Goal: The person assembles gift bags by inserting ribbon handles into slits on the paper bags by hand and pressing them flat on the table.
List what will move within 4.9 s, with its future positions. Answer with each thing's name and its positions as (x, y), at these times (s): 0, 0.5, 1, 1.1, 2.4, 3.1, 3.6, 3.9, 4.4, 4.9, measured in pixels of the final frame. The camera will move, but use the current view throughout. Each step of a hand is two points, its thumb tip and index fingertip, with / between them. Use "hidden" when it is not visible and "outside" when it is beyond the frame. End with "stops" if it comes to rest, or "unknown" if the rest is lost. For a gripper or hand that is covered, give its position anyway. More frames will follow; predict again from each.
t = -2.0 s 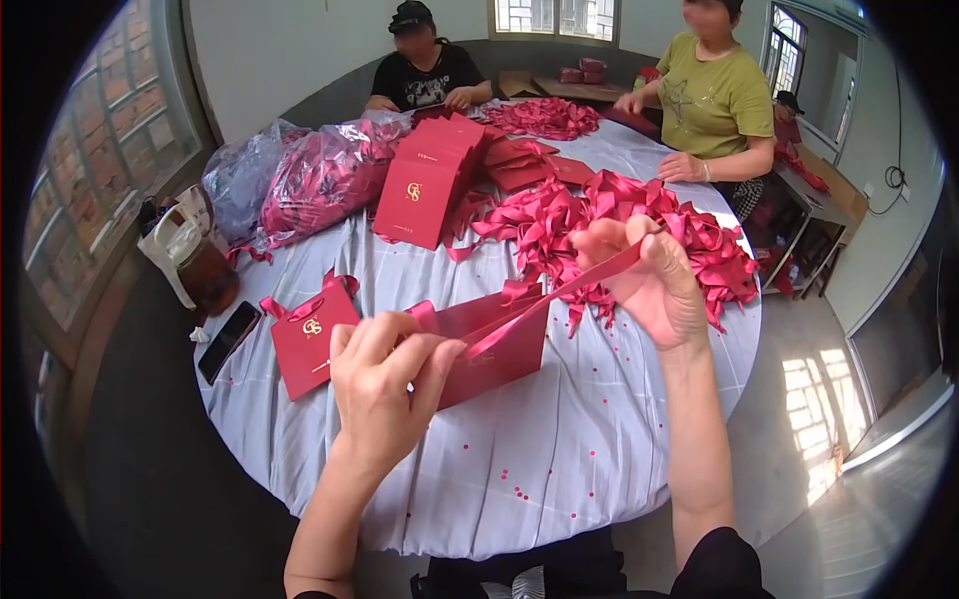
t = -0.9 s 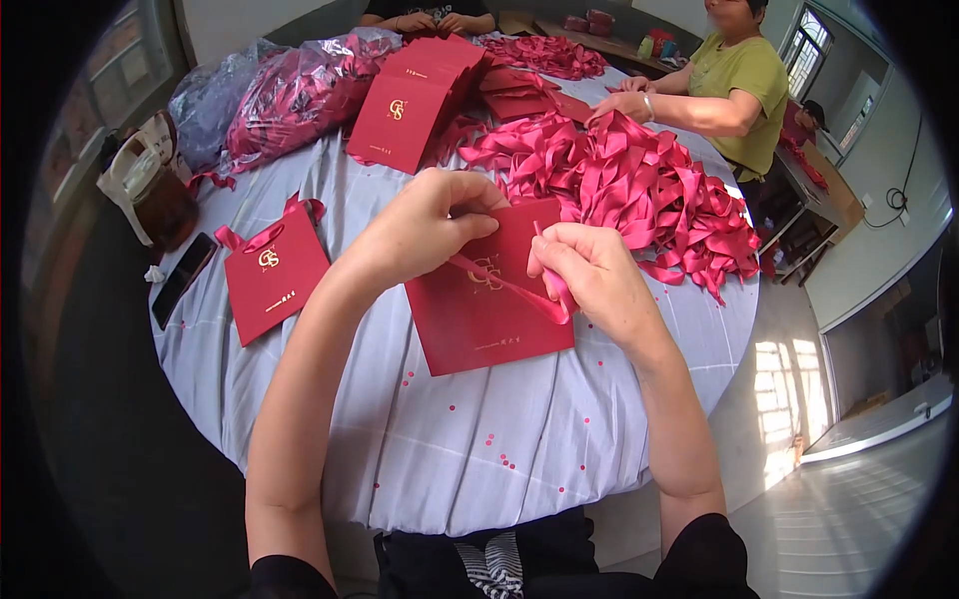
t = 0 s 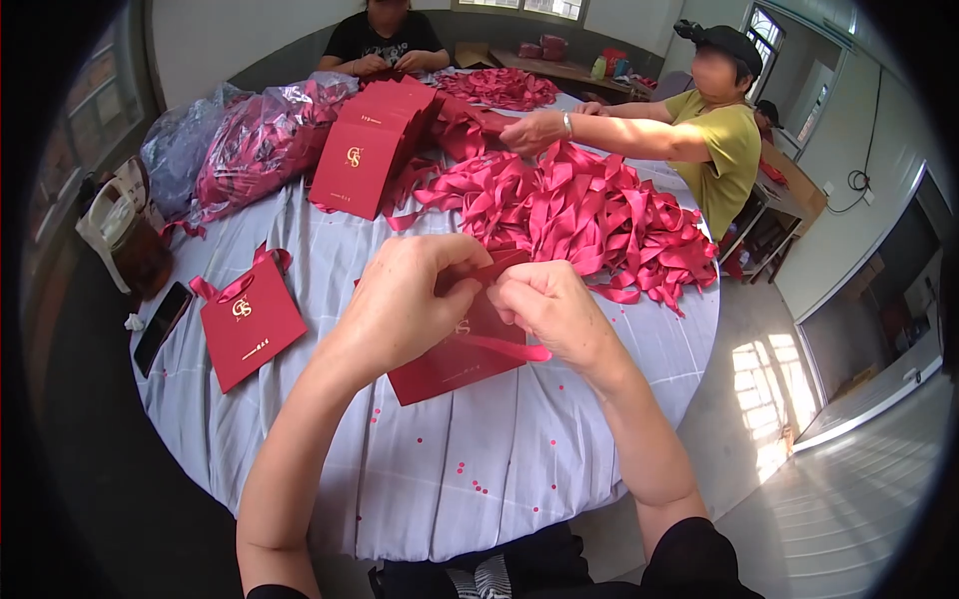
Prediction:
red gift bag with gold logo: (454, 338) (459, 339) (470, 334) (468, 337) (480, 339) (488, 337) (493, 333) stops
pink satin ribbon: (502, 347) (494, 345) (512, 333) (514, 342) (510, 311) (511, 226) (516, 257) (511, 245) (518, 254) (530, 240)
left hand: (465, 285)/(477, 270) (462, 286)/(485, 260) (466, 290)/(476, 260) (464, 295)/(476, 263) (477, 307)/(490, 278) (477, 309)/(483, 292) (496, 321)/(486, 297) (496, 320)/(488, 298) (495, 321)/(487, 305) (498, 322)/(492, 307)
right hand: (499, 290)/(505, 317) (487, 290)/(497, 297) (505, 293)/(516, 267) (504, 286)/(512, 273) (488, 281)/(488, 284) (534, 148)/(525, 157) (549, 207)/(531, 280) (507, 256)/(501, 274) (525, 224)/(521, 220) (541, 190)/(537, 202)

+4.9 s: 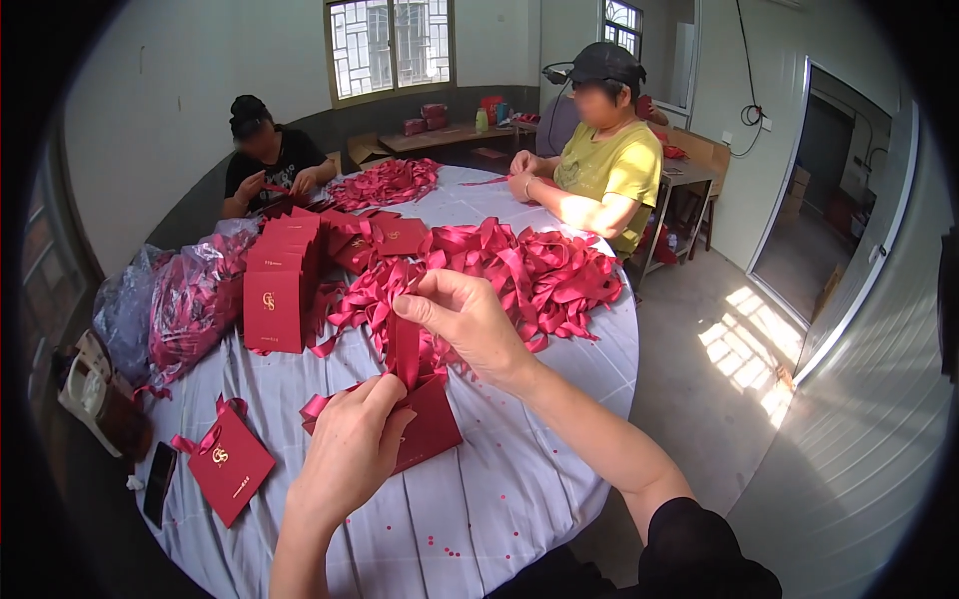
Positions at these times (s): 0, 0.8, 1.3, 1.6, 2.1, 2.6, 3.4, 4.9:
red gift bag with gold logo: (411, 427) (409, 424) (400, 423) (386, 431) (384, 431) (379, 429) (387, 449) (408, 494)
pink satin ribbon: (405, 344) (411, 341) (405, 342) (390, 398) (383, 411) (377, 405) (373, 407) (382, 450)
left hand: (406, 416)/(395, 407) (409, 416)/(397, 410) (393, 401)/(386, 397) (344, 363)/(339, 365) (345, 347)/(348, 353) (266, 322)/(274, 328) (246, 346)/(243, 356) (316, 418)/(330, 419)
right hand: (396, 302)/(402, 310) (402, 280)/(413, 305) (400, 348)/(403, 351) (402, 351)/(401, 354) (400, 354)/(421, 359) (409, 351)/(424, 351) (399, 369)/(413, 362) (393, 419)/(398, 406)

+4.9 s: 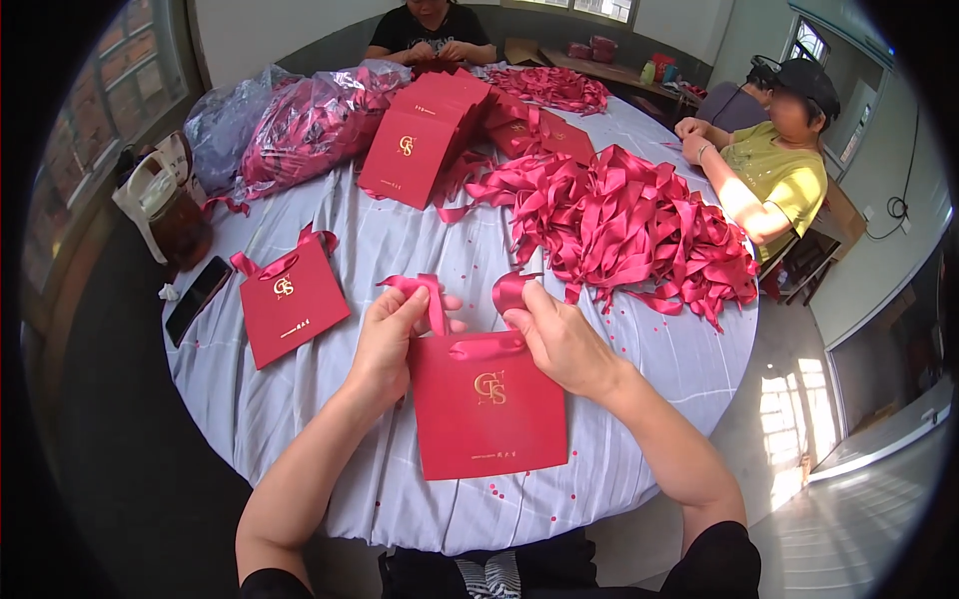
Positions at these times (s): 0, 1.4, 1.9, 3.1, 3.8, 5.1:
red gift bag with gold logo: (489, 404) (499, 388) (465, 390) (296, 299) (287, 153) (309, 169)
pink satin ribbon: (482, 346) (491, 328) (487, 316) (279, 258) (254, 118) (294, 148)
red gift bag with ribbon handles: (292, 301) (292, 301) (292, 301) (300, 305) (282, 179) hidden
left hand: (422, 284)/(437, 291) (474, 331)/(466, 314) (459, 309)/(455, 293) (275, 291)/(259, 290) (244, 154)/(239, 156) (266, 163)/(273, 154)
right hand: (512, 318)/(525, 307) (526, 297)/(537, 289) (546, 270)/(546, 279) (518, 306)/(518, 285) (520, 309)/(519, 292) (515, 327)/(510, 312)

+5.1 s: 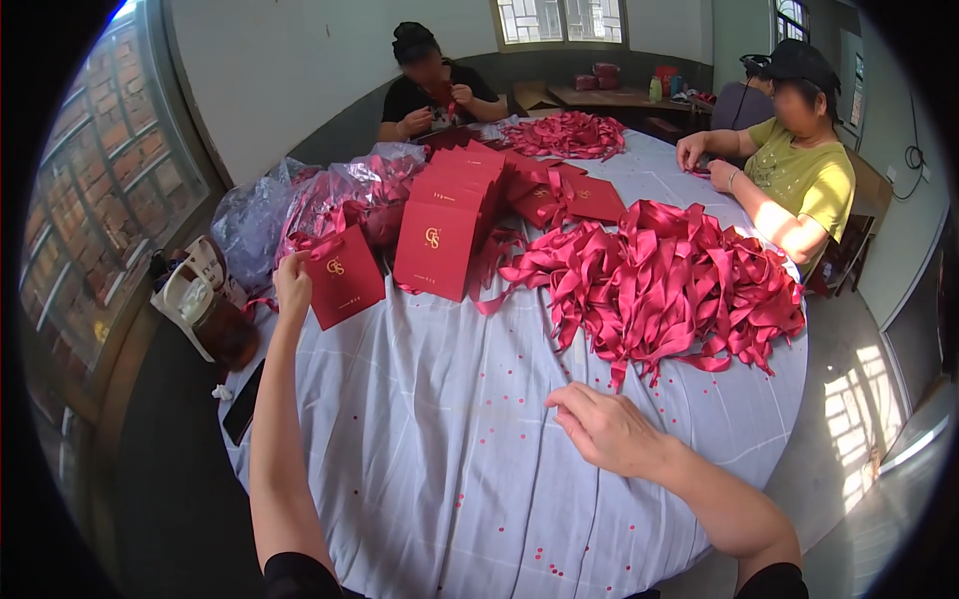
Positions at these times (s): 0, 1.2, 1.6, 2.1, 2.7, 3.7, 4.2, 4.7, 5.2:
stack of flat red paper bags: (436, 244) (431, 255) (422, 273) (435, 238) (438, 257) (430, 259) (426, 266) (426, 266) (412, 257)
left hand: (300, 262)/(305, 252) (417, 240)/(420, 211) (382, 276)/(390, 266) (404, 209)/(415, 196) (439, 217)/(471, 163) (415, 212)/(447, 183) (400, 244)/(439, 192) (402, 246)/(432, 217) (355, 259)/(394, 225)
right hand: (564, 417)/(558, 403) (561, 427)/(549, 414) (556, 422)/(545, 410) (562, 428)/(545, 414) (559, 439)/(546, 425) (560, 435)/(552, 425) (559, 431)/(553, 424) (557, 431)/(551, 423) (554, 422)/(544, 413)

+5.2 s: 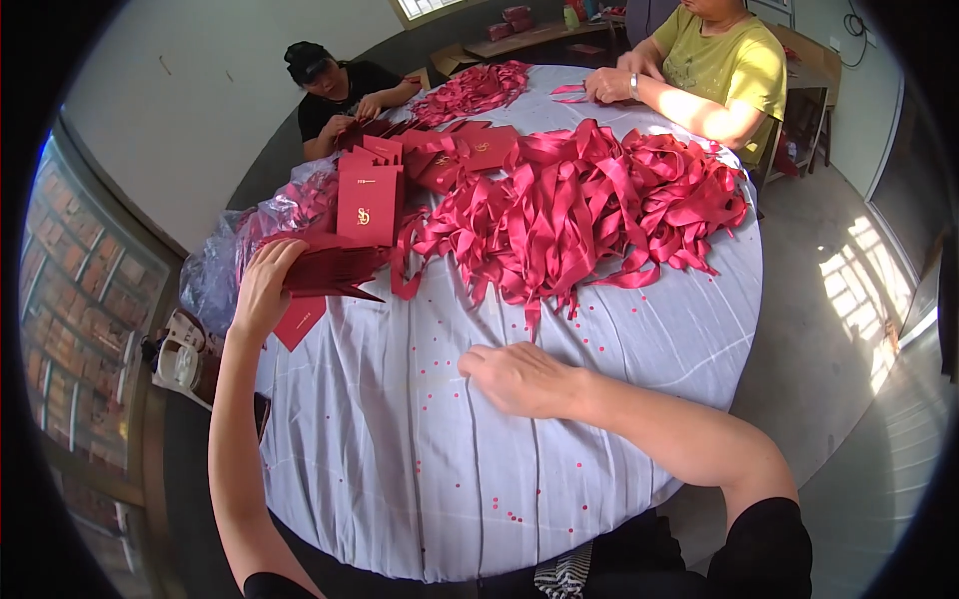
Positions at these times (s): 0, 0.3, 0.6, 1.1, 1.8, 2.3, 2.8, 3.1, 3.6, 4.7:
stack of flat red paper bags: (322, 267) (369, 347) (419, 380) (427, 379) (428, 385) (432, 392) (436, 377) (457, 313) (383, 406) (423, 406)
folded red paper bag without handles: hidden hidden hidden hidden hidden (445, 473) (421, 476) (322, 448) (399, 438) (448, 458)
left hand: (284, 284)/(303, 245) (320, 383)/(333, 349) (376, 414)/(395, 394) (397, 422)/(396, 366) (405, 420)/(298, 363) (420, 456)/(419, 431) (401, 483)/(395, 437) (261, 469)/(258, 448) (327, 425)/(324, 395) (384, 445)/(379, 407)
right hand: (488, 374)/(476, 368) (471, 299)/(448, 326) (453, 338)/(434, 351) (460, 332)/(445, 346) (464, 334)/(451, 347) (472, 338)/(457, 343) (469, 330)/(457, 333) (490, 287)/(479, 265) (405, 408)/(346, 361) (500, 496)/(495, 335)

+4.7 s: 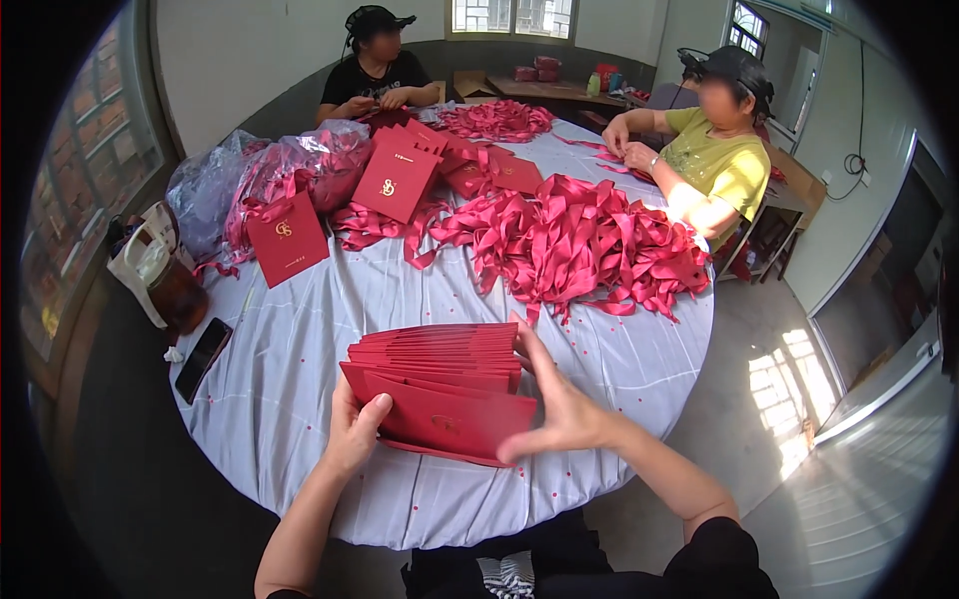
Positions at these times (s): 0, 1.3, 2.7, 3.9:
stack of flat red paper bags: (442, 359) (407, 285) (414, 275) (414, 275)
folded red paper bag without handles: (442, 419) (406, 271) (428, 358) (453, 361)
left hand: (384, 393)/(381, 357) (386, 262)/(380, 265) (400, 367)/(407, 353) (392, 375)/(395, 368)
right hand: (501, 454)/(523, 313) (466, 335)/(472, 291) (460, 354)/(441, 328) (550, 282)/(541, 276)

